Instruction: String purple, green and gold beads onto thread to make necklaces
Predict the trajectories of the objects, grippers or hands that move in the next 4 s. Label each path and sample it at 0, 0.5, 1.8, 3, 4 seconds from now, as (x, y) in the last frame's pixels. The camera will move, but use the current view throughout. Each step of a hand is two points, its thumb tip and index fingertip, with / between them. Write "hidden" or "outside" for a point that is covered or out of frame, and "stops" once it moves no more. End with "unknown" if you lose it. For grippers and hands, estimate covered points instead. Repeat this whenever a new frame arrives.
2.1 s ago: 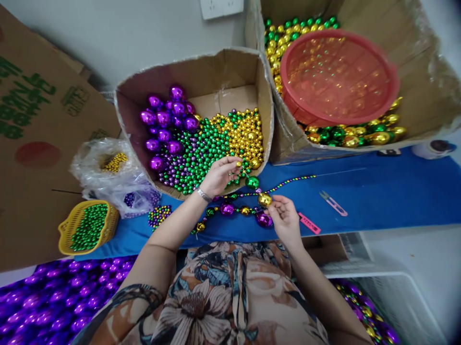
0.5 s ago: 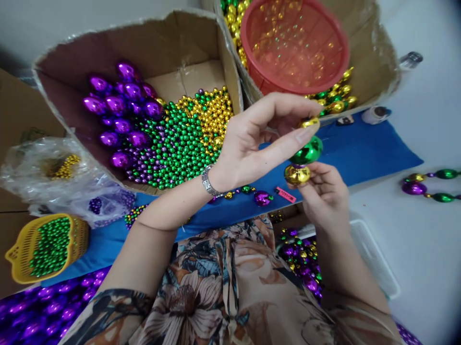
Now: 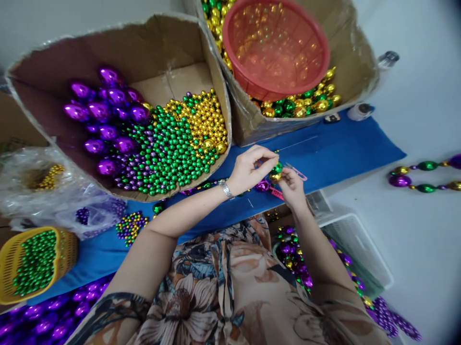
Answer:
purple, green and gold bead necklace: (241, 190) (234, 197) (231, 195) (224, 191) (221, 190)
long beading needle: (277, 163) (249, 175) (256, 155) (359, 115) (353, 122)
small gold bead: (277, 156) hidden hidden (235, 188) (235, 188)
left hand: (277, 160)/(280, 160) (253, 166)/(253, 168) (257, 140)/(257, 141) (260, 199)/(262, 179) (234, 204)/(230, 192)
right hand: (275, 177)/(276, 171) (251, 188)/(246, 183) (256, 166)/(251, 169) (339, 124)/(327, 131) (336, 135)/(330, 136)

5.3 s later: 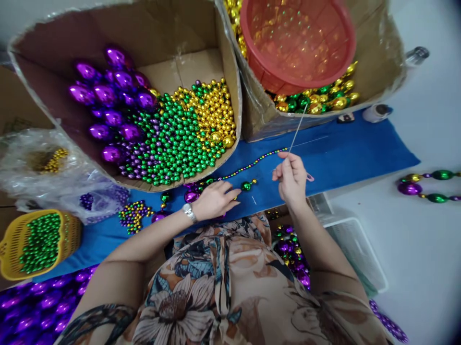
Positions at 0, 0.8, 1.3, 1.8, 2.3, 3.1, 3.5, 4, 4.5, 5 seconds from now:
purple, green and gold bead necklace: (212, 190) (209, 199) (196, 200) stops
long beading needle: (297, 130) (294, 136) (240, 164) (259, 159) (260, 154) (265, 153) (234, 169) (221, 173) (223, 178) (222, 179)
large purple bead: (130, 132) (130, 132) (130, 132) (130, 132) (130, 132) (125, 127) (160, 137) (203, 154) stops
left hand: (237, 205)/(239, 194) (240, 196)/(243, 188) (184, 155)/(186, 154) (151, 158)/(150, 155) (157, 146)/(157, 143) (152, 135)/(144, 122) (156, 132)/(154, 122) (192, 141)/(205, 145) (196, 143)/(200, 146) (198, 143)/(200, 147)
right hand: (286, 159)/(280, 156) (285, 162)/(279, 157) (249, 185)/(243, 179) (262, 182)/(258, 173) (263, 179)/(259, 171) (266, 179)/(263, 170) (246, 186)/(240, 179) (239, 190)/(232, 184) stops

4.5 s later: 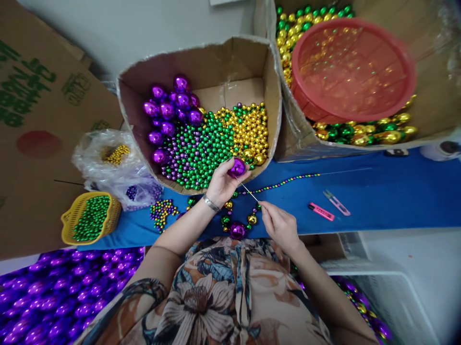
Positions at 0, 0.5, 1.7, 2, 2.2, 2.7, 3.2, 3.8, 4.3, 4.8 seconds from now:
long beading needle: (251, 194) (250, 194) (255, 186) (257, 184) (255, 187) (248, 184) (250, 184) (258, 186) (276, 196) (271, 180)
large purple bead: (237, 169) (237, 169) (261, 192) (263, 193) (260, 194) (259, 195) (260, 195) (266, 193) (276, 200) (276, 209)
small green bead: hidden hidden hidden hidden hidden (238, 172) (241, 172) (254, 182) hidden hidden
left hand: (233, 157)/(236, 160) (235, 158)/(236, 161) (253, 190)/(251, 178) (225, 170)/(226, 172) (229, 169)/(230, 168) (238, 169)/(240, 168) (240, 170)/(244, 169) (253, 177)/(254, 176) (280, 191)/(282, 190) (253, 162)/(257, 151)
right hand: (264, 210)/(258, 203) (263, 210)/(257, 204) (268, 206)/(262, 200) (270, 206)/(266, 203) (268, 206)/(263, 203) (269, 208)/(263, 203) (271, 208)/(265, 202) (275, 205)/(271, 199) (281, 202)/(278, 191) (284, 198)/(279, 193)

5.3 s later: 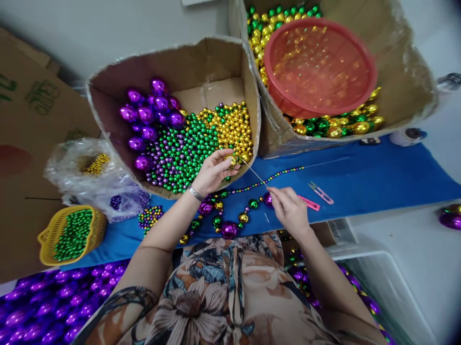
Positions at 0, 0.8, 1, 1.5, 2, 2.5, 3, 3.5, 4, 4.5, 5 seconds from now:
purple, green and gold bead necklace: (218, 211) (218, 211) (218, 211) (218, 211) (218, 211) (218, 211) (218, 211) (218, 211) (218, 211) (218, 211) (234, 214)
long beading needle: (255, 173) (249, 185) (246, 186) (246, 187) (245, 189) (244, 182) (239, 180) (237, 181) (238, 182) (248, 175) (283, 180)
large gold bead: (233, 160) (231, 173) (229, 173) (228, 175) (227, 177) (253, 189) (251, 192) (249, 192) (251, 192) (259, 184) (285, 183)
small purple bead: hidden hidden hidden hidden hidden hidden hidden (218, 166) (221, 168) (238, 166) (281, 175)
left hand: (233, 160)/(234, 152) (239, 178)/(235, 166) (236, 177)/(234, 168) (236, 179)/(232, 169) (235, 180)/(231, 171) (193, 159)/(193, 153) (182, 157)/(184, 150) (217, 164)/(220, 161) (220, 166)/(222, 163) (239, 167)/(236, 163) (283, 172)/(283, 170)
right hand: (272, 196)/(266, 188) (262, 198)/(257, 192) (261, 199)/(256, 193) (259, 199)/(254, 194) (256, 200)/(251, 195) (260, 199)/(257, 194) (260, 201)/(256, 197) (258, 200)/(255, 197) (259, 201)/(255, 197) (269, 195)/(264, 190) (291, 191)/(287, 186)

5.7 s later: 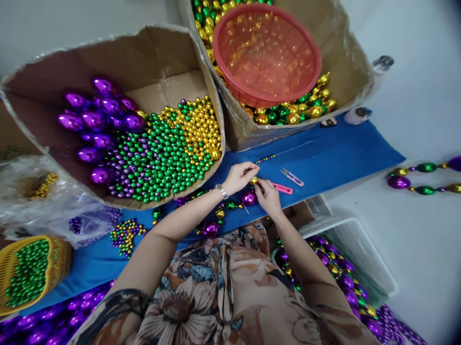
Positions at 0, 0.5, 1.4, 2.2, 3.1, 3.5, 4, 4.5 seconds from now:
purple, green and gold bead necklace: (220, 209) (220, 209) (224, 206) (222, 210) (217, 220) (214, 216) (209, 212) (209, 214)
long beading needle: (256, 176) (260, 167) hidden hidden hidden hidden hidden hidden
large purple bead: (249, 198) (249, 198) (253, 193) (237, 186) hidden hidden (219, 201) hidden
left hand: (259, 171)/(259, 171) (261, 173)/(262, 174) (263, 168)/(258, 170) (251, 159)/(247, 162) (261, 200)/(257, 201) unknown
right hand: (257, 184)/(255, 182) (268, 164)/(265, 165) (312, 155)/(313, 151) (283, 169)/(269, 159) (183, 138)/(185, 139) (154, 210)/(156, 194) (244, 188)/(242, 189) (233, 180)/(224, 182)

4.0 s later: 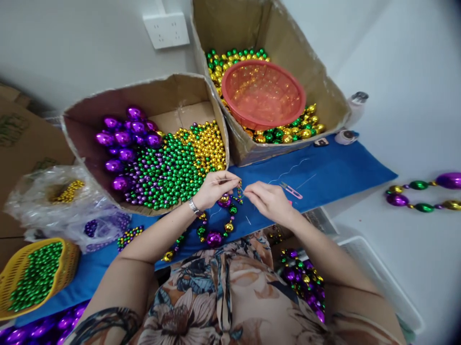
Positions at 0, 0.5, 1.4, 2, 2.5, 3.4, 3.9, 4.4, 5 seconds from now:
purple, green and gold bead necklace: (214, 218) (213, 220) (211, 220) (210, 220) (209, 217) (207, 218) (208, 217) (201, 219) (186, 223)
large purple bead: (225, 200) hidden hidden hidden (221, 194) (218, 197) (225, 192) (217, 199) (196, 207)
large gold bead: hidden hidden hidden hidden hidden hidden hidden (222, 182) (220, 165)
left hand: (242, 181)/(240, 182) (236, 188)/(243, 188) (236, 186)/(233, 186) (232, 187)/(235, 185) (209, 181)/(209, 188) (213, 187)/(211, 194) (226, 176)/(227, 182) (223, 151)/(222, 162) (233, 58)/(218, 110)
right hand: (246, 194)/(243, 196) (236, 187)/(228, 190) (234, 201)/(236, 202) (233, 191)/(232, 197) (246, 192)/(243, 197) (257, 167)/(258, 179) (241, 175)/(234, 173) (246, 173)/(237, 173) (256, 138)/(268, 142)

